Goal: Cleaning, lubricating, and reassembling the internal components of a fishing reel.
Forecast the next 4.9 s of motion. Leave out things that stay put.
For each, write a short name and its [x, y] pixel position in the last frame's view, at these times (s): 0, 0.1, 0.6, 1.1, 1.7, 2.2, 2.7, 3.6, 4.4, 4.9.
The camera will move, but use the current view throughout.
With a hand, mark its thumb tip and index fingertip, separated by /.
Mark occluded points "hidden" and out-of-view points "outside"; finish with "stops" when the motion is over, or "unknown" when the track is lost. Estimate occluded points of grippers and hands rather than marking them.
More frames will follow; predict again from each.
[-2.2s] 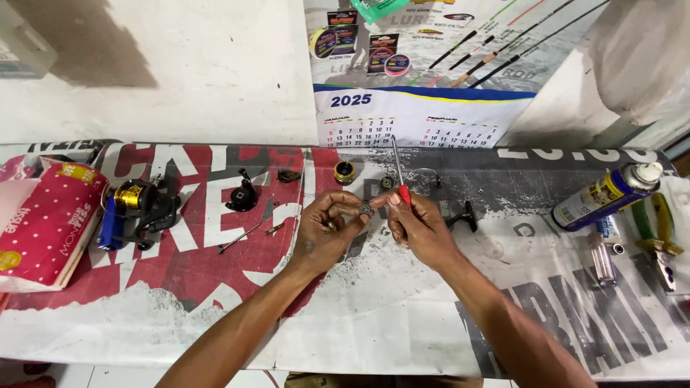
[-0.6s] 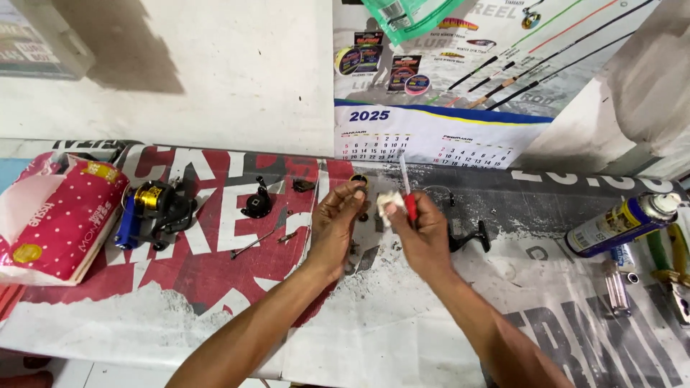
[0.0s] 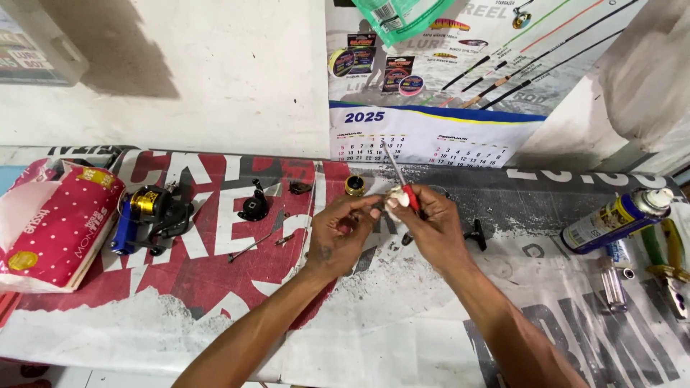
red-handled screwdriver: [411, 197] [414, 197] [392, 193] [406, 206] [428, 175] [420, 215] [416, 213] [415, 211] [419, 213] [411, 220]
crumpled white tissue: [398, 198] [401, 197] [390, 206] [388, 212] [397, 226] [385, 219] [380, 206] [380, 207] [366, 205] [372, 212]
left hand: [381, 214]/[380, 200] [374, 210]/[373, 196] [376, 201]/[377, 192] [377, 200]/[378, 203] [386, 216]/[388, 215] [376, 208]/[376, 203] [385, 212]/[375, 197] [379, 214]/[382, 201] [373, 209]/[360, 209] [376, 216]/[375, 205]
right hand: [388, 202]/[390, 195] [393, 199]/[391, 193] [384, 202]/[388, 189] [389, 212]/[388, 200] [424, 178]/[402, 185] [418, 217]/[399, 230] [398, 218]/[393, 206] [392, 214]/[398, 201] [397, 215]/[395, 203] [386, 216]/[387, 202]

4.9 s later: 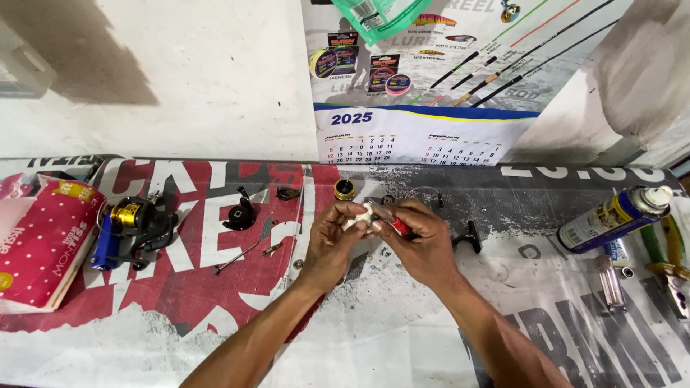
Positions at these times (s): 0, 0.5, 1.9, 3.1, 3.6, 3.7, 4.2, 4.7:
red-handled screwdriver: [400, 226] [411, 217] [405, 219] [406, 220] [400, 233] [405, 230] [406, 231] [411, 231]
crumpled white tissue: [360, 219] [366, 225] [358, 232] [363, 221] [351, 224] [354, 230] [365, 237] [363, 234]
left hand: [364, 223]/[364, 211] [371, 227]/[375, 211] [380, 228]/[382, 222] [363, 222]/[374, 206] [366, 221]/[372, 220] [369, 224]/[379, 226] [375, 229]/[383, 234] [379, 229]/[385, 223]
right hand: [374, 222]/[375, 208] [381, 217]/[386, 206] [387, 223]/[378, 215] [383, 219]/[379, 208] [374, 230]/[371, 216] [378, 235]/[377, 223] [386, 236]/[378, 227] [384, 230]/[380, 217]

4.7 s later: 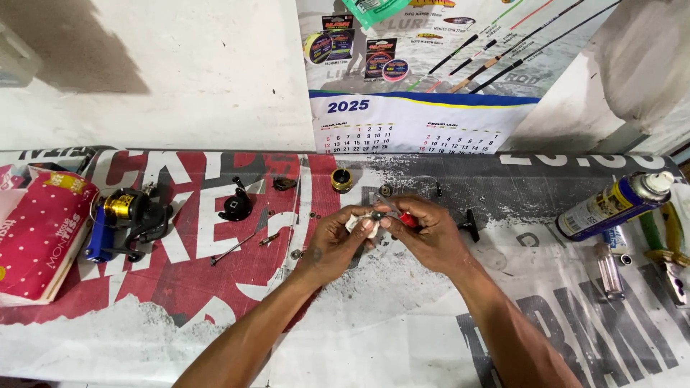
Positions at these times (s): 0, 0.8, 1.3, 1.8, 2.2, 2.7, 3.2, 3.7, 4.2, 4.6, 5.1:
red-handled screwdriver: [409, 221] [401, 225] [407, 220] [384, 214] [389, 222] [374, 250] [382, 227] [466, 192] [477, 212] [477, 204] [511, 226]
crumpled white tissue: [360, 224] [354, 218] [347, 210] [216, 197] [217, 190] [240, 196] [302, 198] [370, 200] [445, 202] [420, 205] [430, 203]
left hand: [376, 219]/[382, 213] [366, 215]/[370, 220] [357, 208]/[358, 205] [197, 179]/[213, 193] [211, 177]/[217, 183] [237, 181]/[243, 182] [349, 205]/[365, 201] [421, 181]/[437, 159] [441, 196]/[453, 181] [421, 210]/[420, 186] [426, 205]/[430, 202]
right hand: [382, 220]/[377, 206] [375, 223]/[370, 205] [378, 217]/[379, 201] [364, 227]/[359, 213] [371, 232]/[366, 219] [362, 261]/[356, 245] [355, 226]/[349, 199] [430, 185]/[426, 169] [443, 206]/[448, 191] [464, 210]/[456, 201] [505, 219]/[499, 213]

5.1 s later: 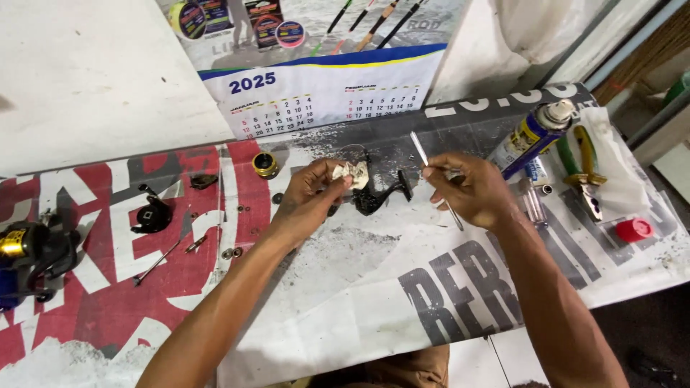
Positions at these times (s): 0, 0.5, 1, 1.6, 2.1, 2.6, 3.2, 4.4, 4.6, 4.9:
red-handled screwdriver: [436, 181] [447, 205] [494, 195] [496, 205] stops
crumpled white tissue: [351, 175] [368, 183] [377, 184] [394, 192] [390, 197] [372, 202] [339, 211] [275, 210] [249, 208] [248, 206]
black open reel body: [373, 199] [373, 199] [373, 199] [369, 198] [367, 198] [340, 199] [310, 199] [257, 194] [253, 195] [242, 192]
left hand: [347, 178]/[352, 173] [364, 189]/[366, 182] [371, 193]/[375, 181] [385, 191]/[379, 158] [340, 185]/[337, 159] [317, 167]/[356, 168] [286, 170]/[313, 182] [232, 173]/[258, 177] [229, 175]/[255, 179] [223, 179]/[248, 181]
right hand: [430, 175]/[425, 170] [441, 214]/[439, 198] [491, 197]/[488, 187] [391, 204]/[378, 163] [387, 207]/[381, 192] [385, 206]/[371, 196] [347, 216]/[322, 191] [280, 210]/[268, 202] [262, 211]/[250, 207] [276, 222]/[255, 220]

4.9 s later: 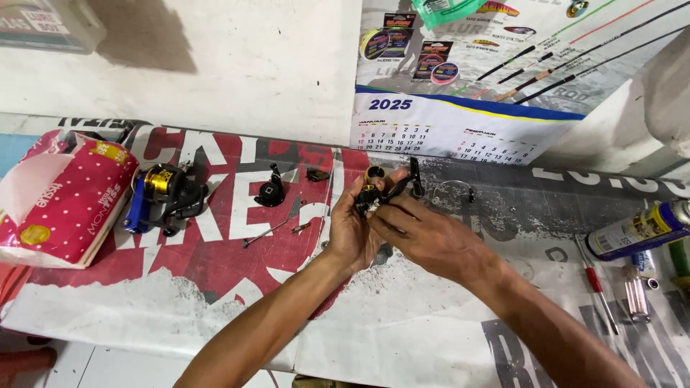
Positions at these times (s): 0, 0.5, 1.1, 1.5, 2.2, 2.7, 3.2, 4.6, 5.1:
left hand: [358, 181]/[379, 190] [357, 179]/[377, 188] [359, 177]/[383, 183] [358, 179]/[385, 183] [359, 182]/[385, 184] [354, 179]/[378, 184] [360, 175]/[387, 174] [358, 187]/[381, 189] [350, 181]/[379, 182]
right hand: [390, 233]/[375, 225] [407, 221]/[389, 217] [382, 214]/[388, 201] [383, 210]/[380, 204] [384, 212]/[393, 202] [402, 223]/[389, 214] [387, 224]/[385, 227] [383, 208]/[388, 201] [395, 216]/[393, 197]

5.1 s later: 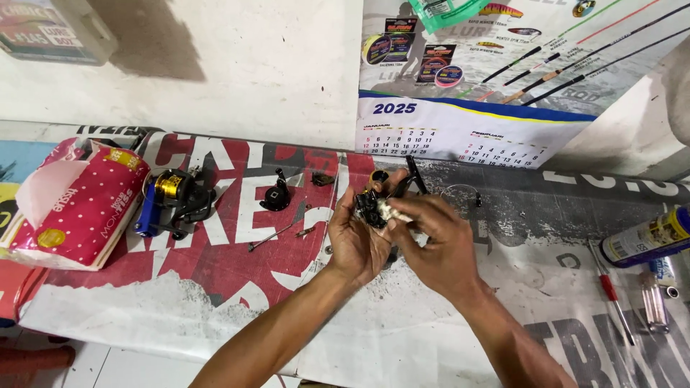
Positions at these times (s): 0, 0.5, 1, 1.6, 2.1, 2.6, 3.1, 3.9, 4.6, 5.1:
crumpled white tissue: [391, 212] [397, 215] [422, 210] [406, 214] [395, 218] [380, 213] [381, 212] [382, 211] [397, 231] [413, 202]
left hand: [350, 186]/[379, 187] [357, 185]/[391, 188] [352, 181]/[383, 186] [365, 193]/[391, 198] [369, 207]/[387, 207] [351, 192]/[374, 192] [355, 198]/[375, 200] [354, 189]/[379, 189] [360, 192]/[378, 195] [345, 182]/[373, 183]
right hand: [395, 221]/[393, 202] [401, 225]/[394, 212] [427, 218]/[428, 199] [399, 228]/[388, 229] [387, 221]/[398, 207] [394, 220]/[385, 215] [383, 224]/[381, 223] [403, 224]/[394, 217] [385, 220]/[377, 218] [421, 213]/[423, 198]

